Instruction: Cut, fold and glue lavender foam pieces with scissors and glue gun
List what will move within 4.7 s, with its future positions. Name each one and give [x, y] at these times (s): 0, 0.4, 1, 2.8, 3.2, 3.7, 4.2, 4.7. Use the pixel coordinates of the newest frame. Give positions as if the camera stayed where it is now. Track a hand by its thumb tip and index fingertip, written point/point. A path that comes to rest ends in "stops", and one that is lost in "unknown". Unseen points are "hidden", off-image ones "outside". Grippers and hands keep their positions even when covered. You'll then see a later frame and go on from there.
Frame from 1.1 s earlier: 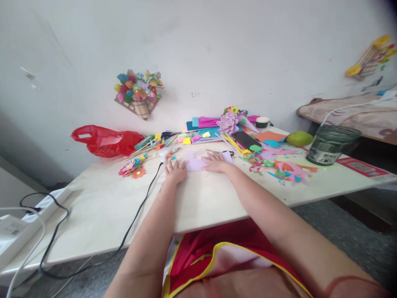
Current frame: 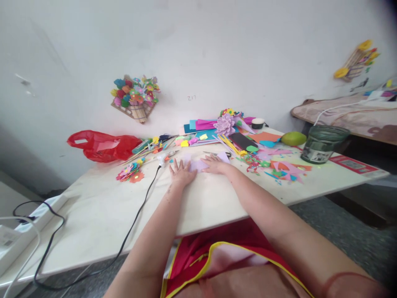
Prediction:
left hand: [196, 170]/[189, 162] [185, 170]/[182, 164] [190, 168]/[192, 167] [191, 170]/[194, 171] [192, 171]/[192, 172] stops
right hand: [202, 171]/[201, 159] [202, 171]/[202, 160] [198, 171]/[197, 159] [199, 169]/[199, 167] [200, 170]/[199, 170] stops

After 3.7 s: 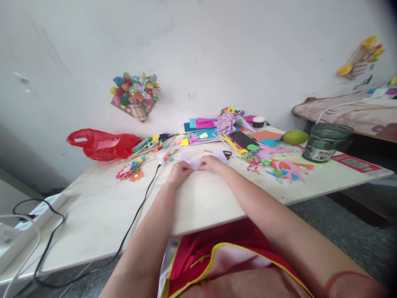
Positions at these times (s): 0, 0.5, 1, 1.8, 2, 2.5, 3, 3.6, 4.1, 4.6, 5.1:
left hand: [192, 170]/[192, 171] [191, 170]/[191, 170] [190, 169]/[189, 171] [189, 168]/[189, 169] [189, 168]/[189, 170] [191, 169]/[188, 170] [191, 168]/[188, 170] [186, 169]/[184, 170] [185, 170]/[183, 173] [184, 169]/[182, 171] [182, 169]/[180, 166]
right hand: [199, 169]/[200, 168] [198, 169]/[201, 167] [197, 168]/[201, 168] [194, 168]/[202, 165] [194, 168]/[202, 165] [194, 168]/[201, 163] [194, 166]/[190, 165] [191, 171]/[190, 171] [187, 171]/[191, 172] [187, 169]/[191, 169] [189, 169]/[191, 168]

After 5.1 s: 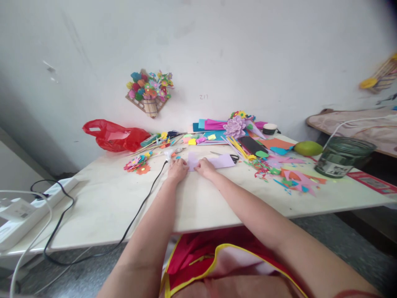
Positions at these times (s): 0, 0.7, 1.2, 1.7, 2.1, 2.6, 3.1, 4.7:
lavender foam strip: [208, 163] [208, 163] [208, 163] [208, 163] [206, 163] [201, 166] [200, 165] [198, 166]
left hand: [188, 167]/[186, 165] [193, 168]/[190, 159] [187, 166]/[187, 160] [195, 168]/[191, 159] [193, 167]/[191, 159] [197, 166]/[194, 158] [198, 168]/[197, 160] [202, 168]/[196, 161]
right hand: [195, 168]/[197, 168] [198, 167]/[197, 167] [200, 167]/[197, 167] [200, 167]/[198, 165] [209, 169]/[209, 169] [206, 171]/[206, 172] [205, 171]/[206, 170] [208, 169]/[209, 169]

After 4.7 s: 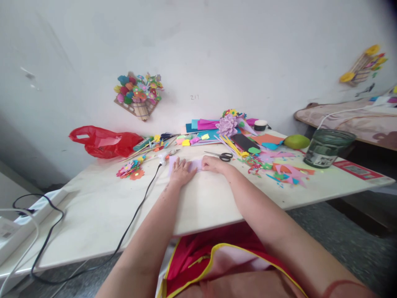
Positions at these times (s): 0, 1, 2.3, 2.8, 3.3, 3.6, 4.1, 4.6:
right hand: [203, 169]/[203, 169] [201, 170]/[203, 168] [203, 170]/[204, 168] [203, 170]/[206, 168] [205, 170]/[209, 168] [205, 169]/[211, 164] [207, 168]/[214, 159] [193, 168]/[196, 157]

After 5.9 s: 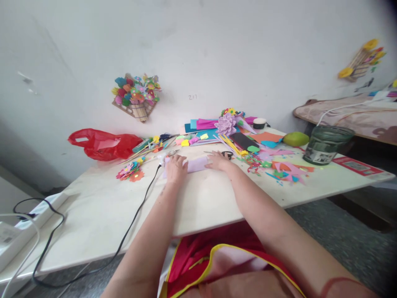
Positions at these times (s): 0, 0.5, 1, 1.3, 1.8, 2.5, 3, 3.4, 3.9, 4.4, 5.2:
left hand: [187, 164]/[187, 160] [189, 167]/[190, 168] [194, 169]/[193, 169] [194, 169]/[193, 169] [194, 169]/[192, 170] stops
right hand: [205, 166]/[207, 157] [201, 169]/[199, 170] [199, 166]/[199, 168] [199, 167]/[198, 167] [200, 169]/[199, 169] [197, 168]/[200, 167] [196, 168]/[200, 168] [195, 168]/[200, 166] [196, 168]/[201, 167] [199, 169]/[203, 166] [203, 168]/[207, 167]

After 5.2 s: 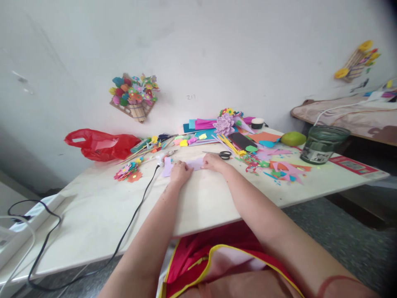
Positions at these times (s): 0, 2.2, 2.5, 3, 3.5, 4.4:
left hand: [192, 168]/[188, 171] [197, 171]/[201, 168] [199, 169]/[200, 168] [200, 169]/[199, 169] [198, 169]/[197, 170] [198, 169]/[199, 168]
right hand: [202, 168]/[205, 167] [205, 162]/[208, 159] [205, 161]/[209, 158] [198, 161]/[195, 161] [199, 164]/[198, 164] [200, 165]/[194, 163]

